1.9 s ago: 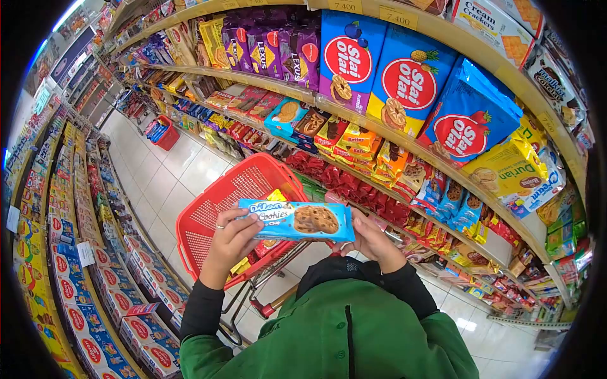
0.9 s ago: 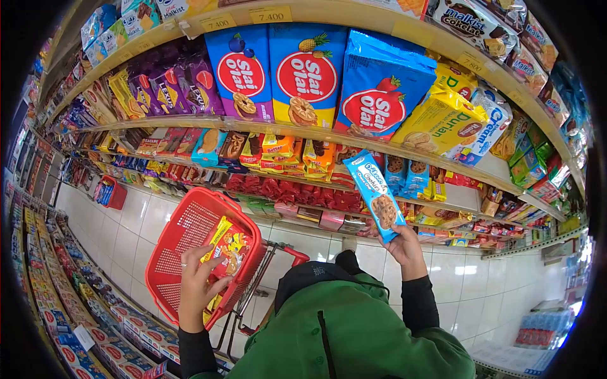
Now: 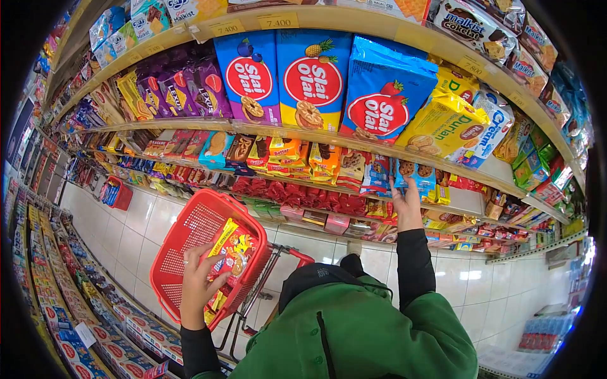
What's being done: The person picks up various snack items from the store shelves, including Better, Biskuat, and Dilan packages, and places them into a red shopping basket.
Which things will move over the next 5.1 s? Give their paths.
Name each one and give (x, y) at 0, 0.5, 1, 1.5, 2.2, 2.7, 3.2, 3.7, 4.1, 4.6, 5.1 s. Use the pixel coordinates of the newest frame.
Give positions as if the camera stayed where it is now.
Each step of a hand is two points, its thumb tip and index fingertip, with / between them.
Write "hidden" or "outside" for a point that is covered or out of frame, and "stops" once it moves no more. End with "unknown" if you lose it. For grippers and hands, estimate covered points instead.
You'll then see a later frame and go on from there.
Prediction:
brown and yellow Nextar pack: hidden hidden hidden hidden hidden hidden (215, 232) (204, 226) (261, 266) (275, 260) (329, 244)
left hand: (228, 275)/(220, 258) (225, 276)/(217, 258) (223, 275)/(214, 258) (189, 255)/(182, 243) (223, 241)/(219, 239) (223, 243)/(220, 242) (215, 241)/(206, 235) (199, 252)/(190, 237) (239, 286)/(236, 261) (232, 279)/(225, 249) (218, 260)/(210, 237)
right hand: (405, 176)/(402, 178) (405, 170)/(401, 172) (403, 180)/(398, 181) (392, 239)/(392, 240) (407, 281)/(409, 280) (403, 277)/(408, 274) (403, 278)/(407, 274) (337, 247)/(337, 236) (285, 257)/(278, 243) (314, 252)/(307, 243) (367, 240)/(362, 234)

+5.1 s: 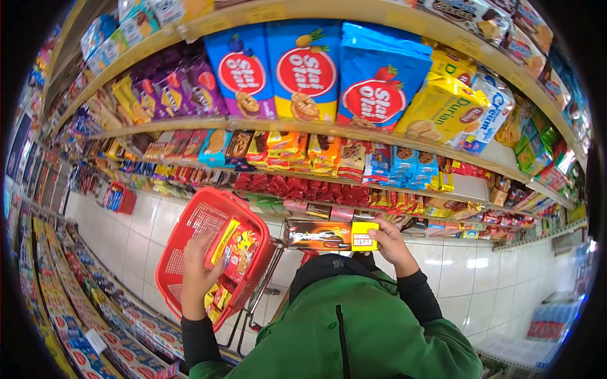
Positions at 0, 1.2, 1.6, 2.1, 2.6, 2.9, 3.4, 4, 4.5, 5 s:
brown and yellow Nextar pack: (332, 236) (458, 183) (442, 171) (442, 176) (442, 176) (442, 176) hidden hidden hidden hidden
red and yellow Better biscuit pack: (218, 292) (218, 292) (218, 292) (218, 292) (218, 292) (218, 292) (218, 292) (218, 292) (211, 272) (173, 265)
left hand: (220, 258)/(211, 234) (207, 233)/(204, 218) (205, 236)/(201, 222) (204, 235)/(200, 222) (199, 237)/(195, 225) (188, 240)/(182, 227) (195, 250)/(188, 241) (222, 271)/(211, 266) (218, 272)/(209, 269) (175, 297)/(160, 283)
right hand: (370, 231)/(364, 224) (465, 197)/(462, 196) (446, 174)/(443, 173) (456, 183)/(457, 183) (451, 189)/(451, 188) (451, 197)/(452, 193) (428, 261)/(430, 258) (417, 246)/(418, 246) (413, 257)/(412, 255) (393, 247)/(396, 242)

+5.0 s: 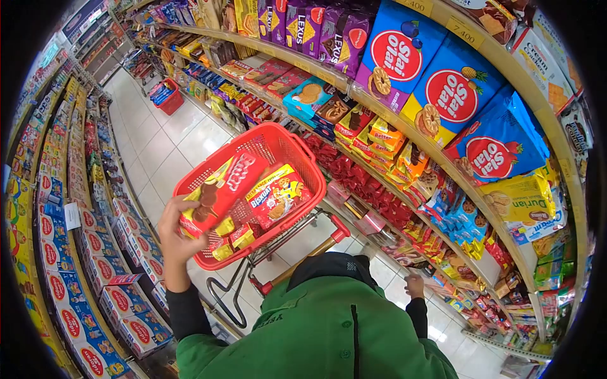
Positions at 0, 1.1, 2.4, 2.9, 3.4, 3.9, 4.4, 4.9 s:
red and yellow Better biscuit pack: (218, 190) (290, 174) (352, 124) (362, 128) stops
left hand: (207, 228)/(198, 205) (289, 228)/(274, 197) (251, 199)/(245, 168) (251, 197)/(245, 166) (248, 196)/(244, 165) (249, 196)/(247, 167) (237, 187)/(234, 160) (183, 183)/(177, 173)
right hand: (405, 278)/(409, 276) (289, 204)/(277, 194) (355, 136)/(354, 137) (366, 138)/(361, 139) (373, 138)/(366, 141) (368, 135)/(363, 147) (361, 156)/(360, 161) (392, 235)/(392, 237)

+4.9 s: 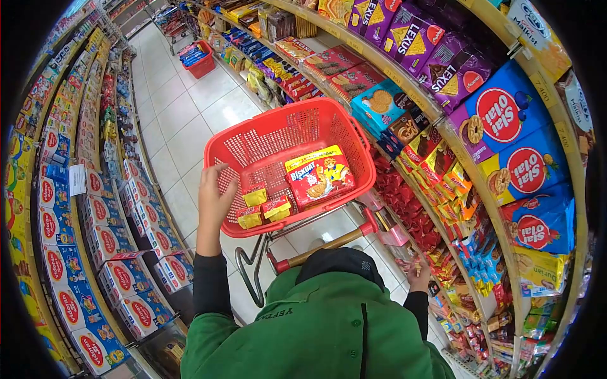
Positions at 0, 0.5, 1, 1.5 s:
red and yellow Better biscuit pack: (253, 191) (256, 188) (243, 154) (354, 198)
left hand: (234, 182)/(227, 168) (270, 192)/(248, 180) (227, 172)/(219, 157) (320, 242)/(323, 219)
right hand: (422, 260)/(420, 260) (406, 282)/(410, 279) (416, 254)/(416, 253) (408, 212)/(397, 204)

